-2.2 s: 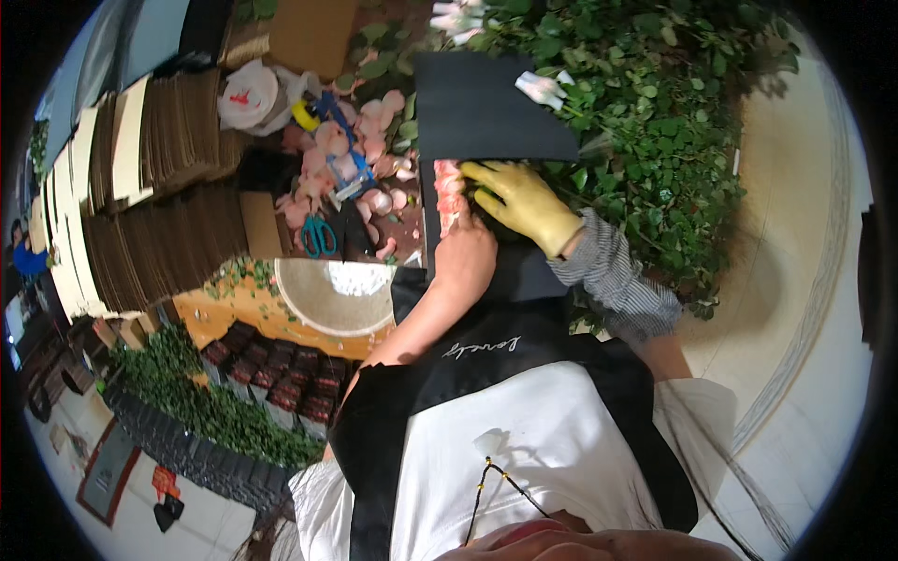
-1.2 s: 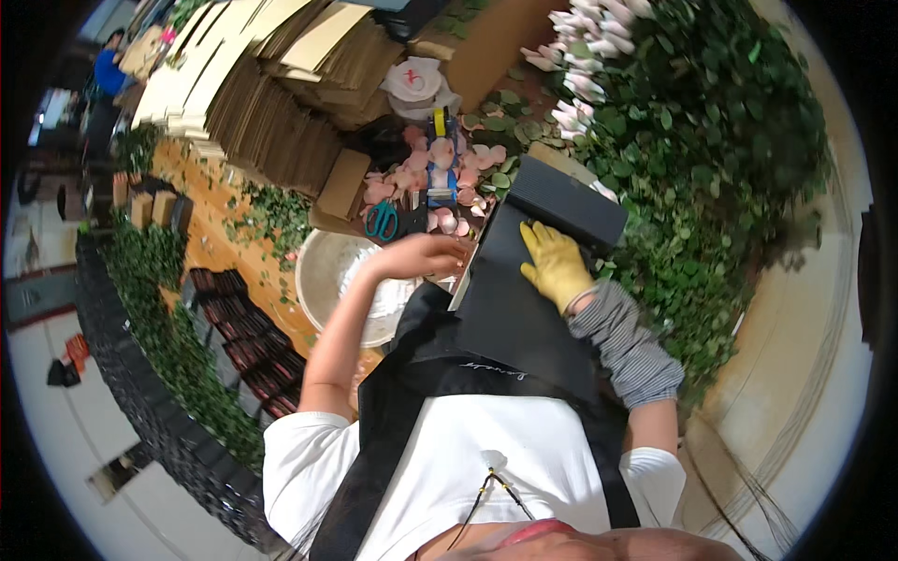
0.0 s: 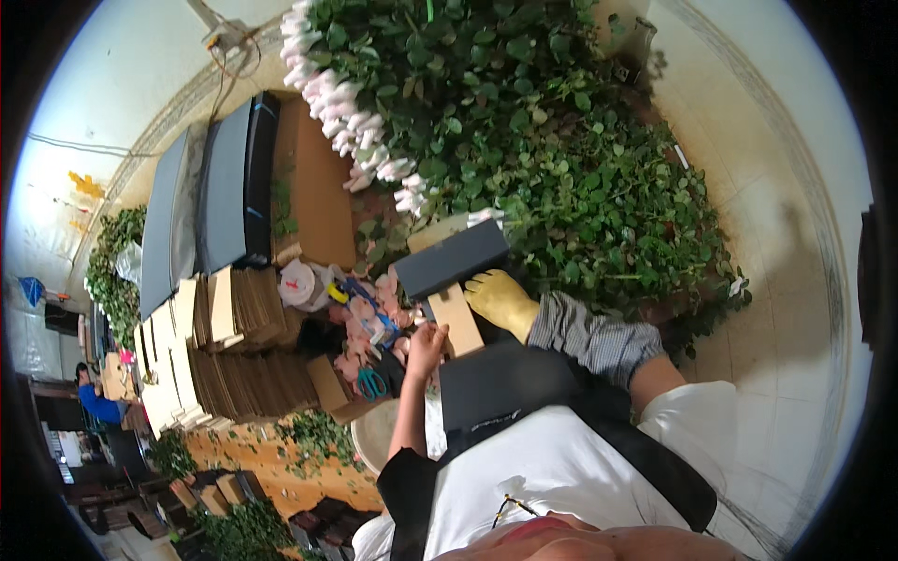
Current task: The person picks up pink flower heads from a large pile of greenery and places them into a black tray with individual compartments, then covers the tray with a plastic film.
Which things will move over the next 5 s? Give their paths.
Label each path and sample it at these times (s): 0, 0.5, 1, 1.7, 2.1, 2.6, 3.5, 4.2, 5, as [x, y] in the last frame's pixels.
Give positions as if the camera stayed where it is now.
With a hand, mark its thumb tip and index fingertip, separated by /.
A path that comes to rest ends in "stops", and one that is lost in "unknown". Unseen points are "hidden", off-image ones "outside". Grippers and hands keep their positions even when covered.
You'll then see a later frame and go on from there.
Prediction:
black corrugated wrapping sheet: [484, 330] [490, 292] [483, 285] [485, 304] [488, 311] [490, 310] [493, 300] [495, 303] [465, 271]
rose with white net sleeve: hidden hidden hidden hidden hidden hidden [498, 209] [469, 214] [526, 321]
left hand: [446, 325]/[443, 332] [492, 380]/[503, 362] [464, 339]/[456, 342] [477, 354]/[462, 347] [474, 352]/[461, 342] [473, 352]/[464, 347] [476, 345]/[468, 346] [478, 343]/[471, 339] [444, 308]/[464, 323]
right hand: [477, 305]/[472, 296] [482, 344]/[453, 305] [471, 335]/[449, 309] [400, 24]/outside [430, 49]/[427, 24] [483, 128]/[476, 122] [502, 197]/[492, 174] [516, 160]/[498, 152] [596, 304]/[588, 298]

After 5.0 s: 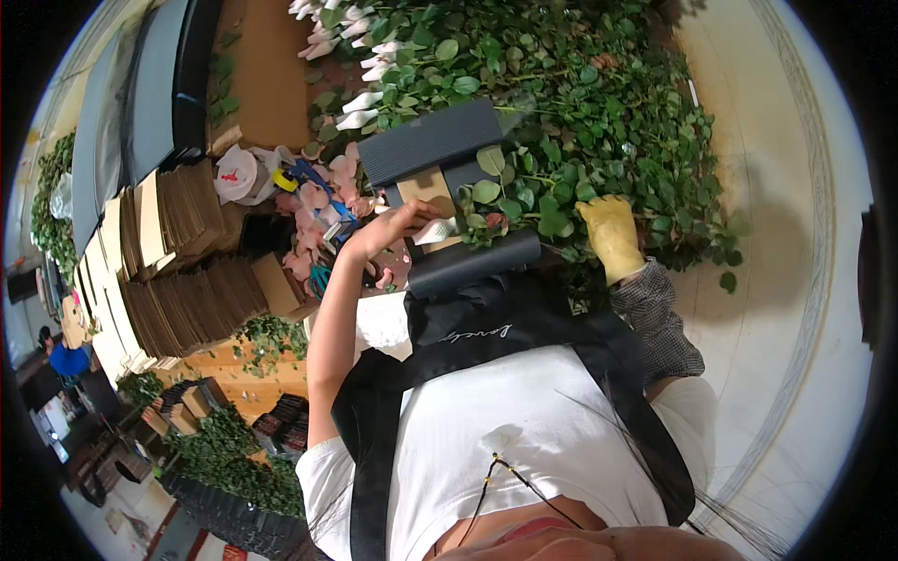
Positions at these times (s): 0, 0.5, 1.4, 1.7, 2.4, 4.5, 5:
rose with white net sleeve: hidden hidden [438, 70] [489, 70] [507, 189] [487, 196] [487, 196]
rose with white net sleeve: hidden hidden hidden hidden hidden [567, 113] [517, 110]
left hand: [416, 197]/[436, 214] [429, 253]/[433, 228] [449, 253]/[444, 235] [449, 243]/[444, 227] [440, 248]/[434, 232] [437, 241]/[431, 221] [435, 241]/[429, 221]
right hand: [589, 215]/[580, 206] [571, 203]/[570, 181] [498, 41]/[491, 32] [602, 55]/[594, 37] [589, 192]/[587, 179] [591, 111]/[591, 104] [550, 108]/[551, 107]

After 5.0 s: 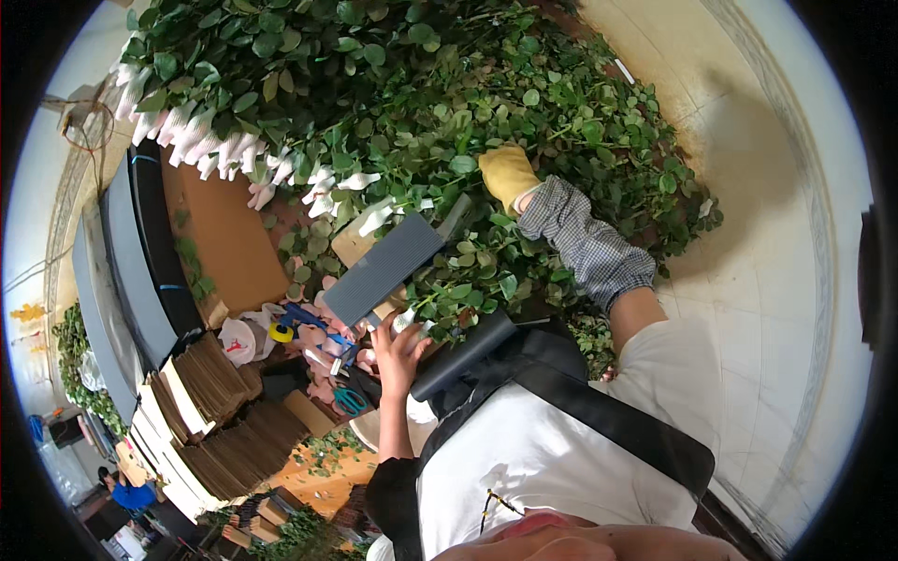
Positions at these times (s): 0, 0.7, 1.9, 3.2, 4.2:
rose with white net sleeve: hidden hidden hidden [480, 284] [497, 294]
left hand: [427, 341]/[415, 325] [429, 338]/[418, 323] [433, 341]/[420, 325] [424, 328]/[418, 305] [430, 346]/[414, 318]
right hand: [489, 168]/[491, 165] [453, 140]/[444, 123] [402, 122]/[388, 104] [535, 264]/[518, 260] [542, 277]/[528, 253]

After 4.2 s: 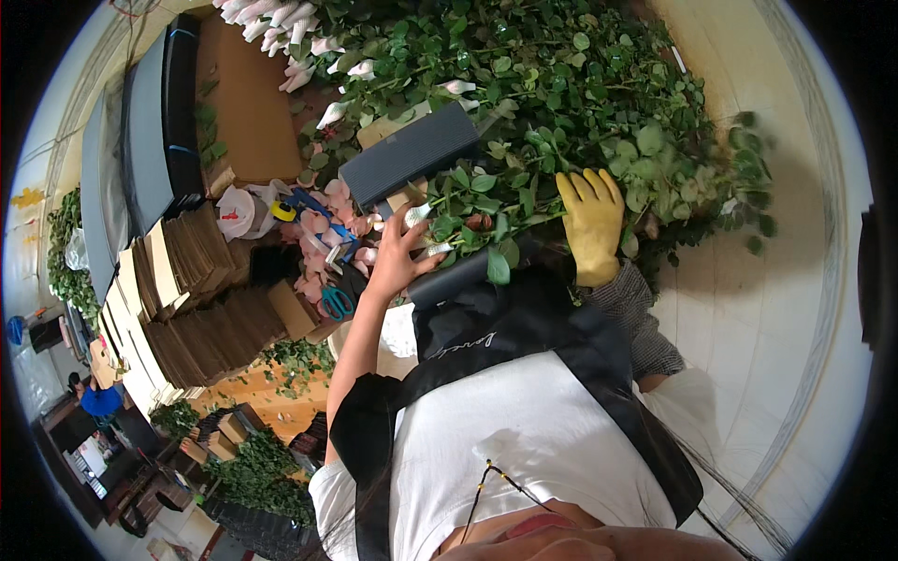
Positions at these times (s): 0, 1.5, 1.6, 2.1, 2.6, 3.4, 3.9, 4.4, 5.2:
pink rose with leafy stem: hidden hidden hidden hidden [443, 52] [519, 175] [516, 169] [519, 183] [557, 165]
left hand: [437, 254]/[428, 220] [437, 250]/[433, 229] [438, 250]/[432, 229] [437, 255]/[420, 217] [443, 251]/[421, 213] [445, 240]/[425, 207] [440, 243]/[421, 210] [487, 203]/[454, 170] [452, 196]/[445, 162]
right hand: [567, 209]/[559, 179] [464, 53]/[454, 26] [476, 68]/[471, 65] [484, 59]/[474, 43] [478, 40]/[469, 32] [562, 170]/[550, 160] [582, 160]/[556, 145] [578, 179]/[550, 160] [663, 179]/[640, 139]

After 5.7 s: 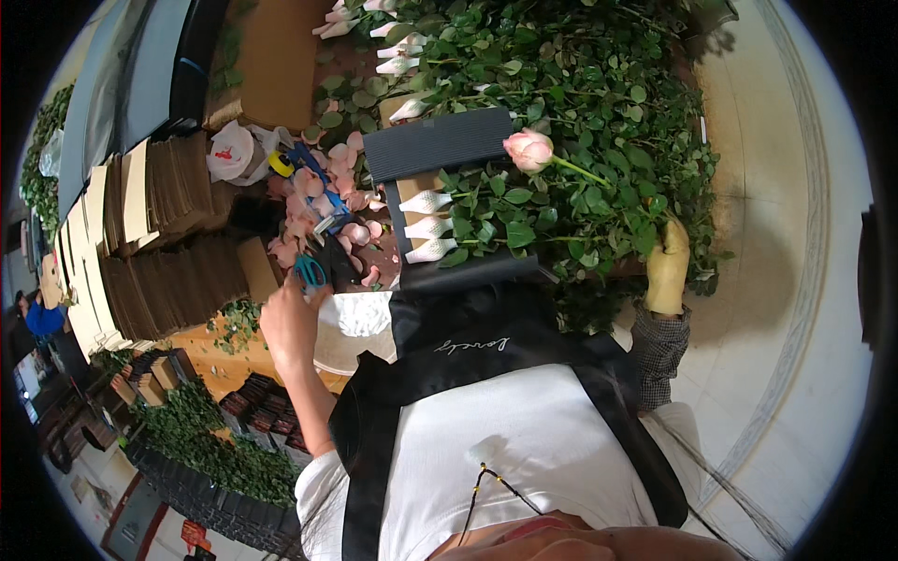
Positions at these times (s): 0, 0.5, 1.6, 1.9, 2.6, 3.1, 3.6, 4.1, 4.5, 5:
pink rose with leafy stem: [582, 171] [535, 208] [541, 208] [538, 208] [520, 208] [526, 207] [531, 218] [533, 225] [533, 226] [552, 220]
left hand: [323, 287]/[296, 281] [502, 232]/[477, 184] [528, 237]/[513, 223] [529, 227]/[497, 207] [516, 223]/[487, 194] [512, 226]/[492, 207] [517, 234]/[499, 216] [510, 238]/[496, 227] [489, 232]/[479, 217] [375, 226]/[354, 203]
right hand: [663, 235]/[662, 209] [604, 232]/[603, 209] [521, 218]/[521, 185] [517, 222]/[520, 191] [516, 208]/[521, 181] [518, 210]/[522, 190] [512, 222]/[523, 192] [514, 227]/[521, 203] [519, 238]/[509, 195] [532, 232]/[528, 216]

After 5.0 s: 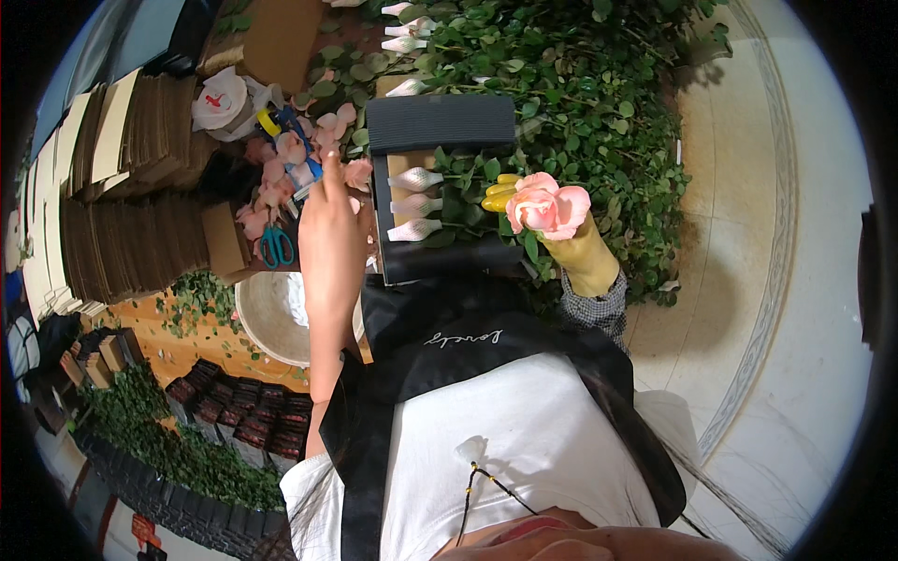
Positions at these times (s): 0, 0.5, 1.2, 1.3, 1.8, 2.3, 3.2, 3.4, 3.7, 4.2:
pink rose with leafy stem: [546, 210] [533, 217] [538, 215] [540, 217] [776, 345] hidden hidden hidden hidden hidden
rose with white net sleeve: hidden hidden hidden hidden hidden hidden [512, 36] [543, 32] [505, 162] [502, 187]
left hand: [365, 197]/[347, 169] [491, 216]/[488, 199] [377, 214]/[369, 189] [380, 205]/[367, 180] [420, 213]/[425, 188] [414, 224]/[411, 203] [414, 227]/[412, 204] [420, 224]/[415, 204] [427, 221]/[418, 178] [413, 221]/[410, 180]
right hand: [525, 220]/[523, 204] [512, 238]/[505, 209] [514, 233]/[511, 219] [515, 235]/[528, 232] [807, 346]/[823, 347] [630, 178]/[645, 160] [542, 42]/[537, 31] [606, 55]/[603, 43] [582, 173]/[579, 165] [539, 197]/[542, 201]

